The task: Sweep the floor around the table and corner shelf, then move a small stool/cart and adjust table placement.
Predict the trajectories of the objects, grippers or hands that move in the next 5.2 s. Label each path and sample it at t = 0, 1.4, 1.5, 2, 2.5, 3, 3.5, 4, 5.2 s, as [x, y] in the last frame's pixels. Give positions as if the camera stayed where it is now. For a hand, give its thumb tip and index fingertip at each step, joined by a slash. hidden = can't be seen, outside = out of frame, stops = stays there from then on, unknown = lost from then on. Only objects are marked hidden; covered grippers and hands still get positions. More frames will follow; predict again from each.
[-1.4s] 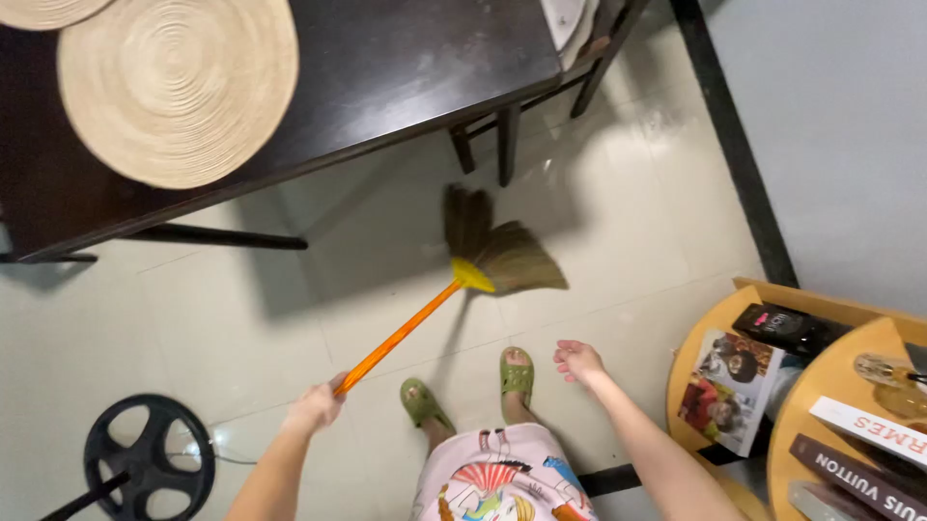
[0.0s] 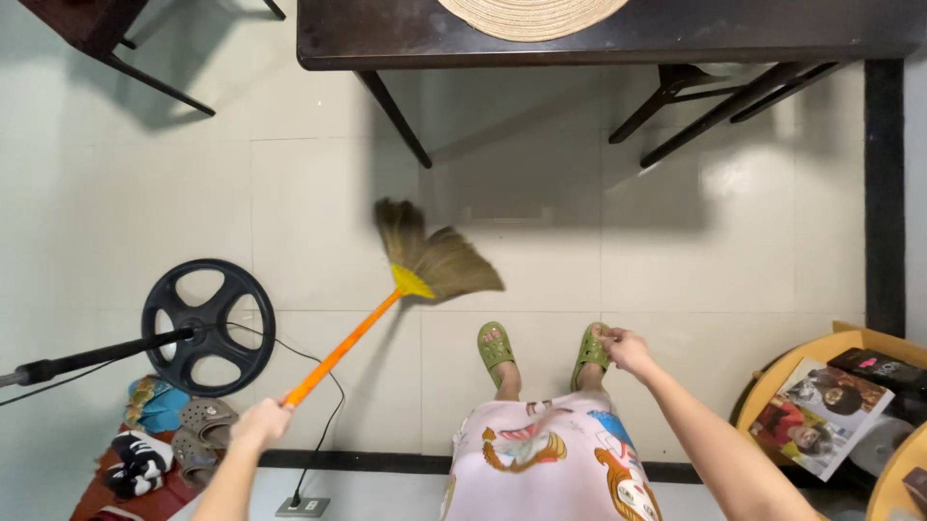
grass broom with orange handle: [388, 302] [295, 296] [257, 288] [421, 258] outside outside outside outside outside
wooden corner shelf: [855, 434] [855, 434] [855, 434] [855, 434] [855, 434] [855, 434] [855, 434] [855, 434] outside
left hand: [292, 402]/[287, 392] [202, 372]/[211, 362] [170, 353]/[172, 353] [280, 274]/[291, 277] outside outside outside outside outside
right hand: [604, 340]/[604, 334] [534, 343]/[529, 333] [521, 342]/[515, 329] [637, 333]/[634, 322] [763, 397]/[757, 386] [743, 457]/[736, 451] outside outside outside

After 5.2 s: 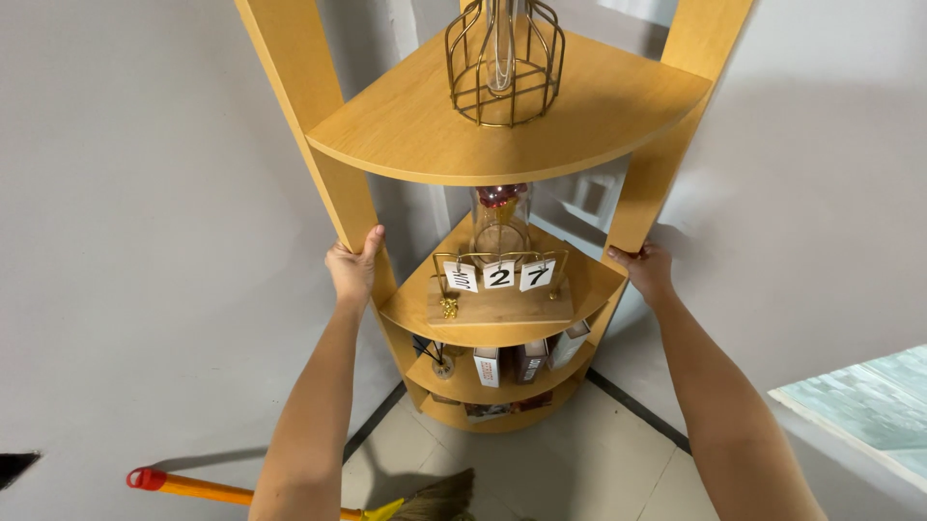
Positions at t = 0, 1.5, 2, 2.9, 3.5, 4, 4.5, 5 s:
wooden corner shelf: [500, 260] [487, 249] [486, 261] [510, 299] [525, 300] [535, 310] [534, 310] [537, 296]
left hand: [380, 228]/[377, 234] [379, 231]/[376, 233] [389, 285]/[370, 285] [397, 298]/[387, 291] [416, 298]/[402, 292] [425, 305]/[413, 300] [416, 312]/[407, 301] [478, 416]/[475, 409]
right hand: [610, 249]/[616, 245] [609, 254]/[614, 251] [609, 258]/[610, 251] [618, 325]/[611, 333] [637, 346]/[627, 353] [651, 360]/[639, 365] [659, 364]/[640, 367] [655, 402]/[649, 370]

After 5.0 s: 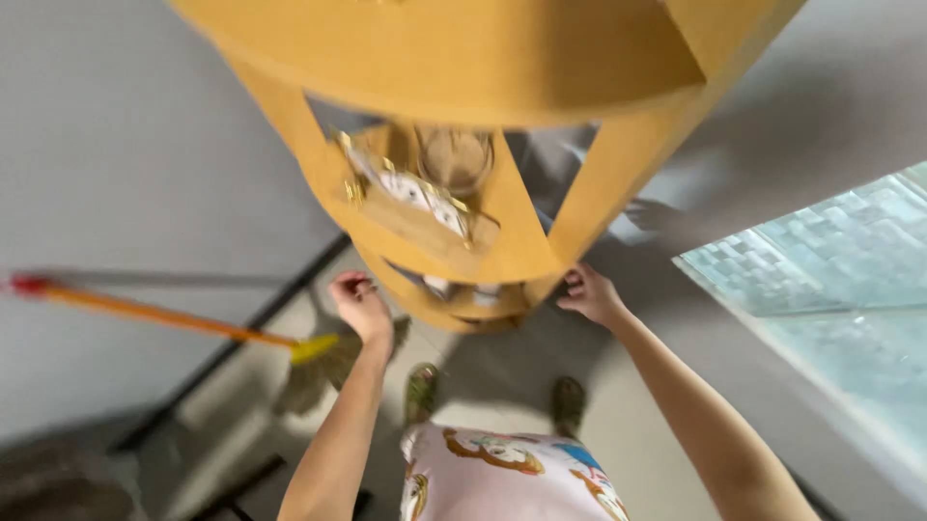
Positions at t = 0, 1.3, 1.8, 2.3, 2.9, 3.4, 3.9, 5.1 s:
wooden corner shelf: [456, 166] [466, 193] [465, 204] [485, 222] [504, 232] [513, 236] [522, 249] [529, 236]
left hand: [358, 283]/[356, 275] [519, 256]/[501, 268] [531, 272]/[512, 283] [554, 301]/[535, 309] [576, 326]/[555, 334] [585, 343]/[564, 352] [598, 357]/[578, 366] [563, 399]/[543, 381]
right hand: [560, 304]/[567, 272] [536, 283]/[534, 252] [545, 297]/[544, 267] [566, 318]/[562, 299] [587, 343]/[581, 320] [594, 360]/[590, 338] [605, 373]/[600, 352] [615, 364]/[627, 330]

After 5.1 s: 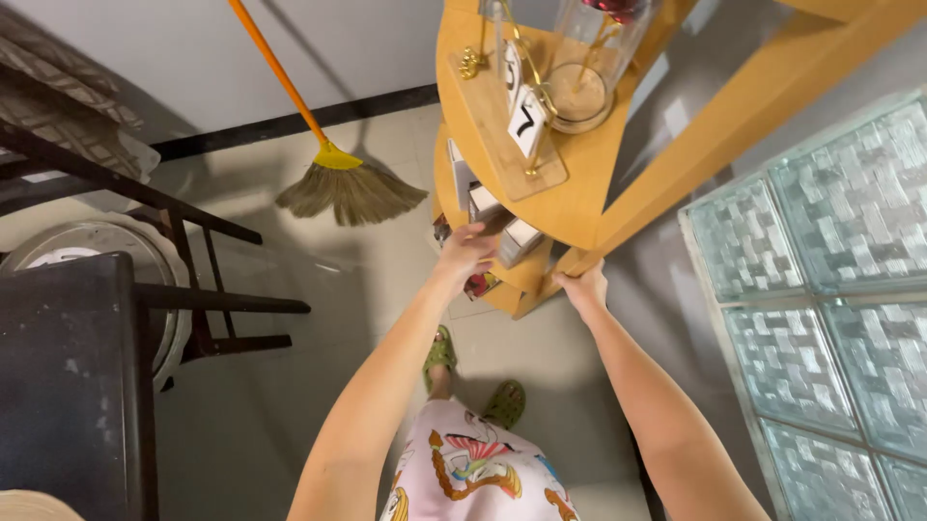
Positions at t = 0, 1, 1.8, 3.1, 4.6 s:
grass broom with orange handle: [300, 106] [300, 106] [300, 106] [278, 95] outside
wooden corner shelf: [558, 145] [518, 145] stops
photo print of two children: [471, 275] [469, 247] [471, 249] [437, 223] [437, 223]
left hand: [489, 244]/[484, 228] [453, 277]/[450, 274] [459, 289]/[459, 283] outside outside
right hand: [555, 273]/[586, 256] [515, 283]/[520, 282] [506, 323]/[518, 318] [259, 67]/[266, 73] outside

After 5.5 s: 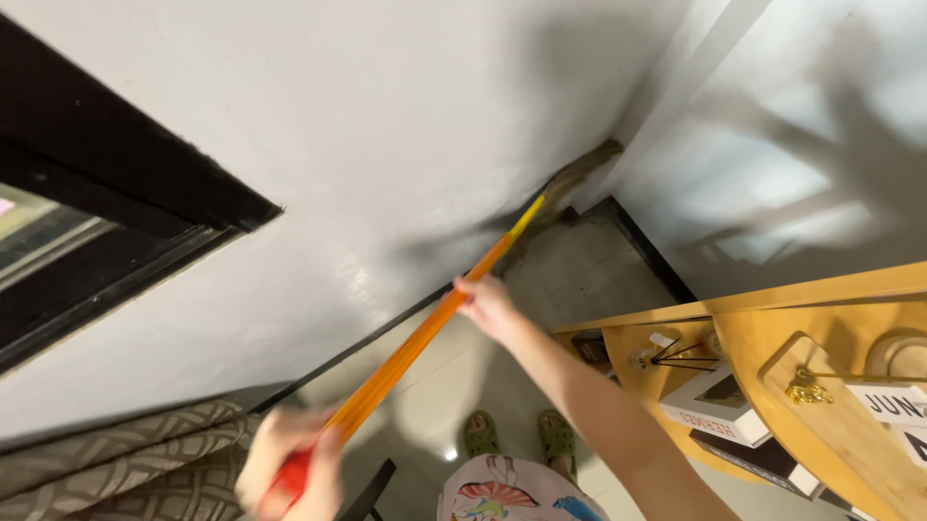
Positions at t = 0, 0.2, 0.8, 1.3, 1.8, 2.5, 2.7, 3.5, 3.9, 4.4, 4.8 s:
grass broom with orange handle: [492, 255] [525, 246] [542, 247] [562, 233] [637, 115] [613, 134] [615, 183] [647, 251] [598, 276] [619, 302] [555, 322]
left hand: [333, 426]/[327, 431] [461, 339]/[455, 337] [370, 477]/[361, 492] [580, 176]/[553, 178] outside outside [663, 111]/[650, 84] [557, 272]/[573, 266] [570, 302]/[587, 298] [524, 279]/[540, 270] [456, 280]/[467, 278]
right hand: [461, 279]/[464, 276] [513, 249]/[512, 254] [528, 248]/[521, 255] [552, 224]/[546, 223] [616, 82]/[600, 86] [611, 89]/[599, 93] [616, 137]/[598, 138] [635, 236]/[623, 239] [578, 275]/[573, 282] [601, 329]/[607, 324] [513, 343]/[513, 343]

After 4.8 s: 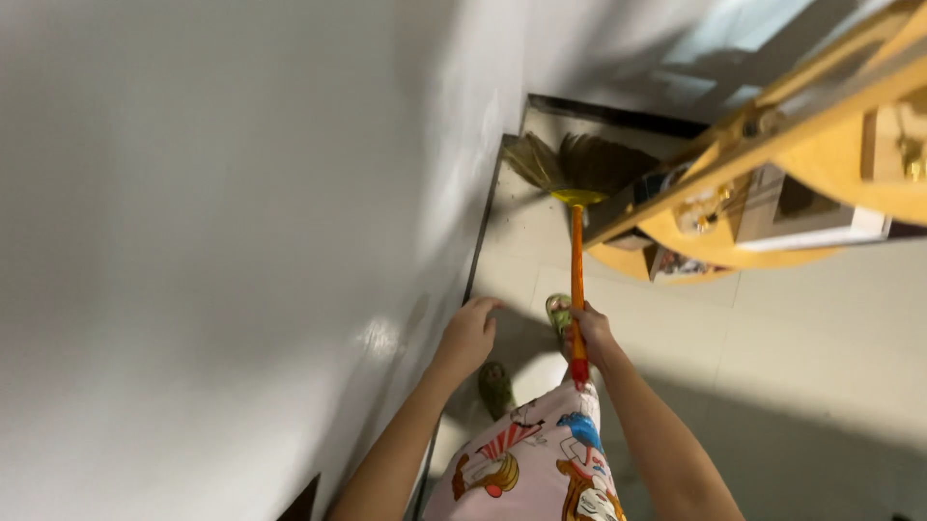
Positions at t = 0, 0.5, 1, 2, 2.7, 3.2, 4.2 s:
grass broom with orange handle: [578, 243] [605, 235] [558, 291] [591, 247] [589, 438] [534, 417] outside
left hand: [491, 316]/[498, 303] [508, 345]/[516, 338] [486, 370]/[493, 363] [495, 398]/[500, 397] [494, 443]/[500, 438] [470, 456]/[478, 450] [493, 456]/[501, 449]
right hand: [573, 306]/[571, 304] [607, 335]/[614, 314] [563, 358]/[559, 361] [591, 305]/[586, 307] outside/[622, 500] [595, 508]/[592, 465] outside

